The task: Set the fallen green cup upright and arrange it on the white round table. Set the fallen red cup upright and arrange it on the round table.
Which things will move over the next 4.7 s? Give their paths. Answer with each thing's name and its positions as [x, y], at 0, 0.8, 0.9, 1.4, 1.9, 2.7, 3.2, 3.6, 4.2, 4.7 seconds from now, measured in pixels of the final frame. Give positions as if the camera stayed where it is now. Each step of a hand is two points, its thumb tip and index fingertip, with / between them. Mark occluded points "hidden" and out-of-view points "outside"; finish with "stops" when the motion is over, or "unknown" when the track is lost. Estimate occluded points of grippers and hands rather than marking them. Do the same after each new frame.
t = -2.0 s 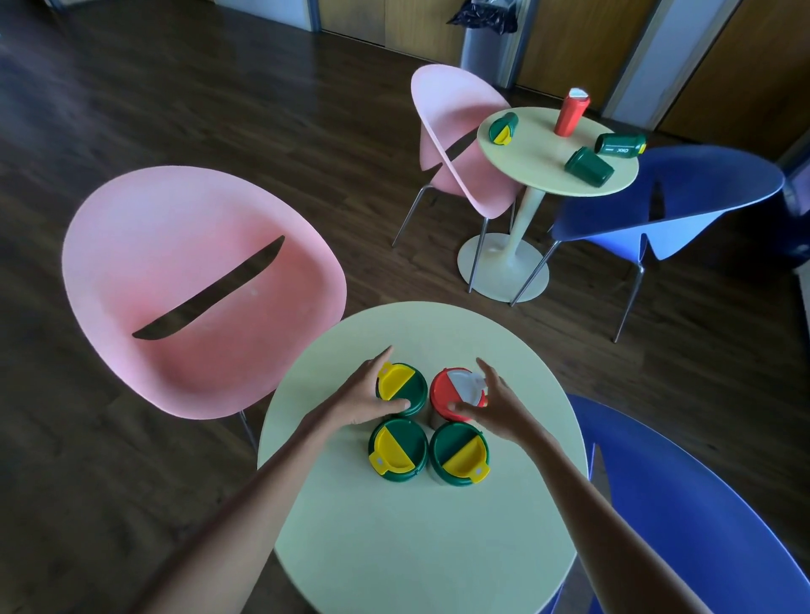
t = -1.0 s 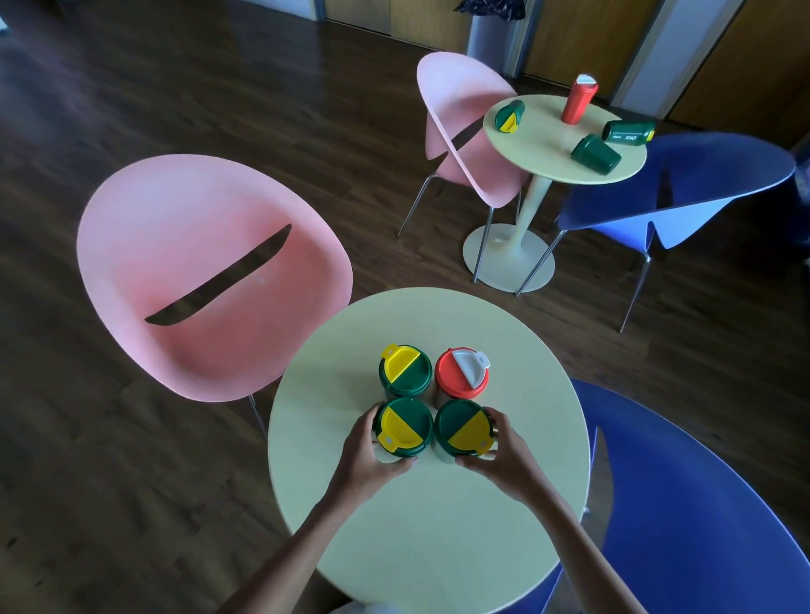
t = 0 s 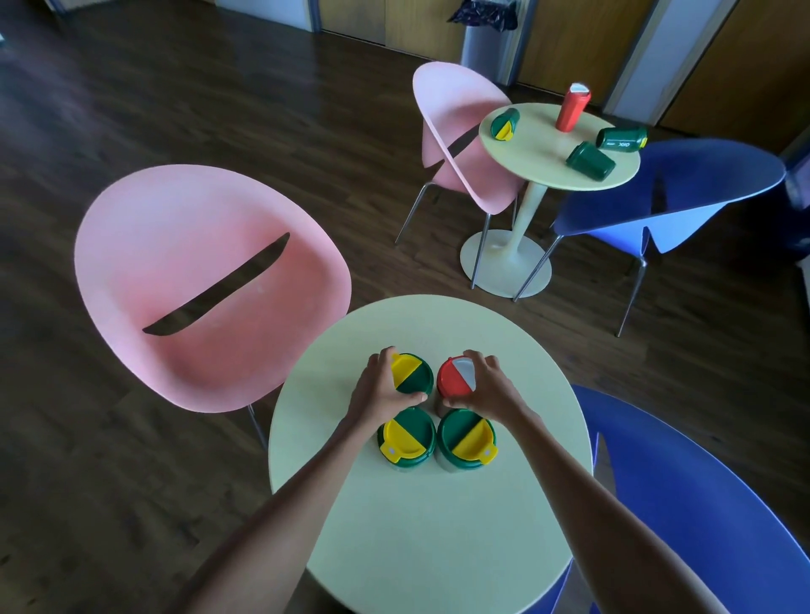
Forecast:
green cup with yellow lid flap: [406, 438] [406, 438] [406, 438] [405, 435] [407, 437] [418, 474] hidden hidden hidden hidden
left hand: [425, 393]/[395, 348] [426, 392]/[396, 344] [428, 391]/[397, 343] [415, 457]/[382, 399] [421, 463]/[391, 407] outside/[631, 575] outside outside outside outside
right hand: [442, 404]/[464, 352] [448, 400]/[458, 348] [449, 400]/[459, 347] [459, 459]/[487, 414] [459, 460]/[488, 416] outside outside outside outside outside

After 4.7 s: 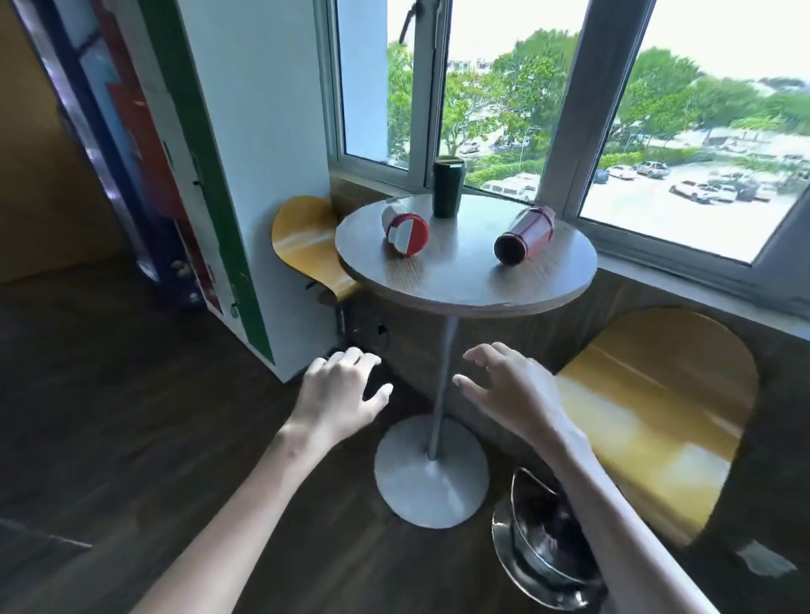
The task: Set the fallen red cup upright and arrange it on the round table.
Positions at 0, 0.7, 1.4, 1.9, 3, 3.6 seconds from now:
red cup with white lid flap: [404, 229] [403, 225] [410, 197] [416, 190] [417, 213] [417, 213]
left hand: [387, 386]/[374, 363] [393, 247]/[395, 211] [401, 198]/[393, 181] [410, 173]/[407, 162] [503, 204]/[500, 200] [521, 214]/[516, 215]
right hand: [456, 374]/[466, 357] [421, 237]/[421, 213] [422, 184]/[421, 174] [427, 183]/[430, 164] [530, 208]/[534, 206] [534, 221]/[541, 226]

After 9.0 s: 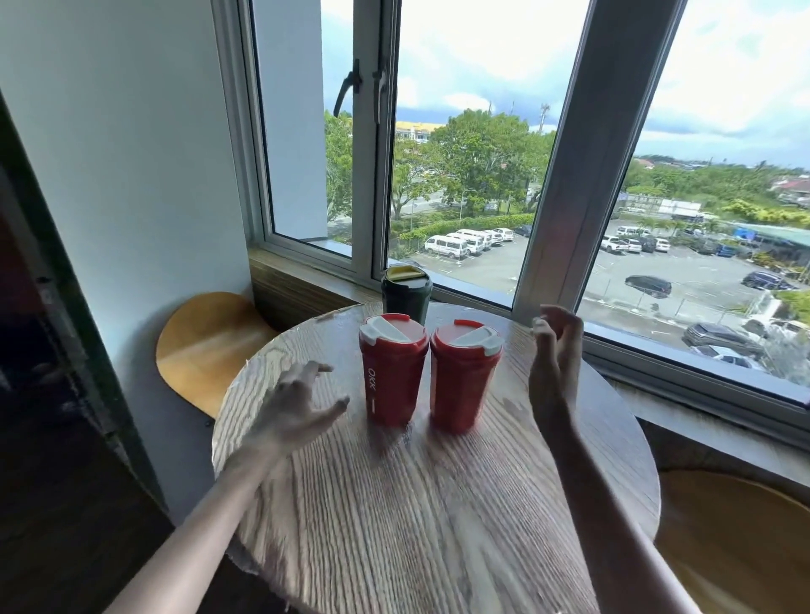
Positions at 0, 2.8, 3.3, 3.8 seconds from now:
left hand: [355, 398]/[333, 363] [332, 389]/[310, 364] [411, 418]/[374, 373] [409, 420]/[362, 382]
right hand: [543, 312]/[540, 300] [464, 262]/[476, 280] unknown

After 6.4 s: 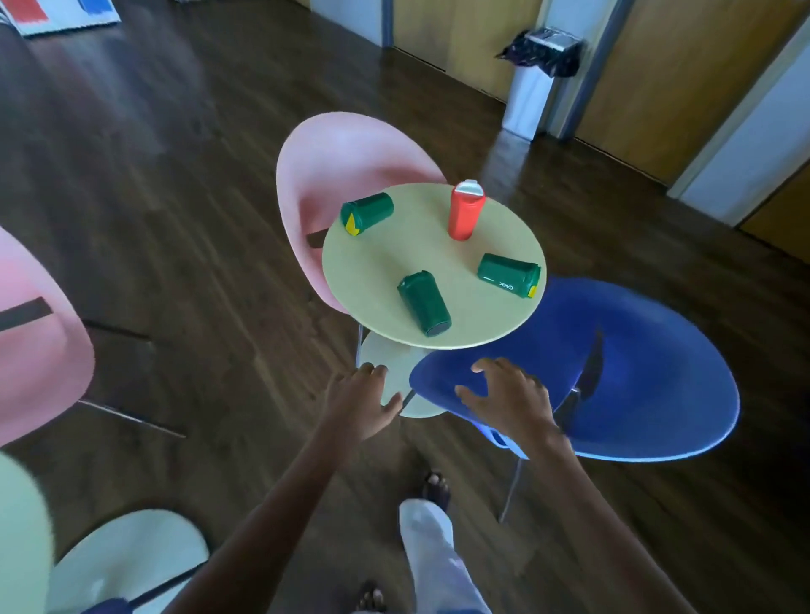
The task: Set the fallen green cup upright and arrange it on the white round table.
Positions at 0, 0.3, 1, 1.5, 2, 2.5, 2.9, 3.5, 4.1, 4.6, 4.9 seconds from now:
green cup with yellow lid flap: [424, 303] [424, 303] [427, 300] [417, 235] [417, 253] stops
green cup with yellow lid flap: [509, 275] [509, 275] [509, 275] [509, 275] [509, 275] [507, 270] [510, 281] [522, 248] [527, 247] [514, 262] [517, 257]
left hand: [400, 390]/[384, 375] [414, 318]/[397, 318] [416, 288]/[406, 292] [408, 241]/[397, 226] [406, 265]/[398, 245] [459, 221]/[454, 215] [503, 270]/[504, 254] [510, 251]/[513, 229] [517, 252]/[511, 239] [499, 277]/[499, 256] [496, 271]/[497, 256]
right hand: [459, 384]/[475, 363] [454, 305]/[462, 300] [430, 280]/[433, 287] [426, 241]/[432, 226] [424, 269]/[430, 248] [513, 261]/[517, 251] [524, 282]/[539, 257] [542, 246]/[559, 221] [529, 245]/[545, 230] [510, 270]/[527, 254] [521, 274]/[542, 259]

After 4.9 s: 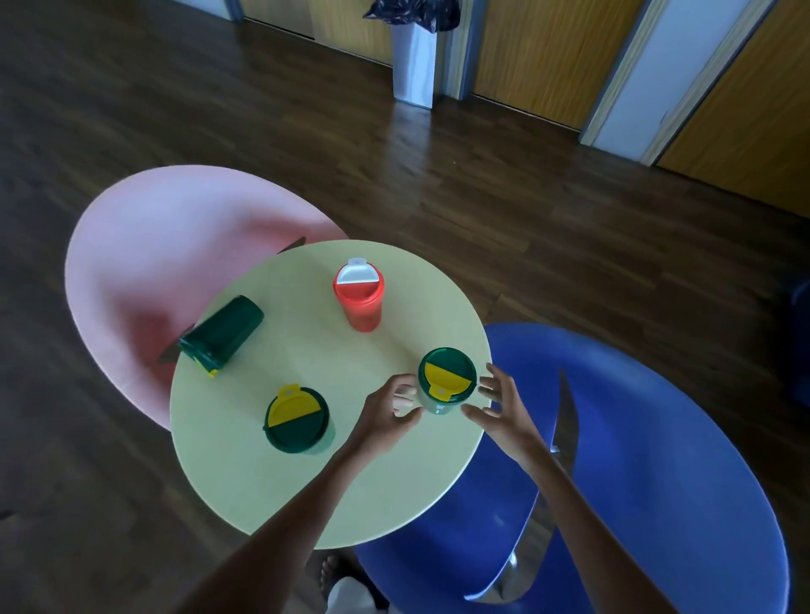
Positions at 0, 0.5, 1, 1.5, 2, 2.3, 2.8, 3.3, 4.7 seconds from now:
green cup with yellow lid flap: [221, 334] [221, 334] [218, 332] [221, 337] [187, 285] [191, 277] [230, 312] [232, 317] [221, 330]
left hand: [424, 413]/[419, 384] [280, 372]/[278, 359] [200, 357]/[170, 344] [206, 347]/[198, 328] [158, 294]/[141, 261] [174, 288]/[158, 256] [226, 332]/[217, 292] [231, 337]/[217, 300] [320, 434]/[273, 378]
right hand: [460, 411]/[482, 367] [356, 346]/[352, 333] [245, 316]/[245, 297] [244, 329]/[219, 302] [210, 310]/[214, 273] [200, 295]/[215, 261] [248, 329]/[247, 296] [249, 336]/[254, 304] [427, 404]/[437, 349]

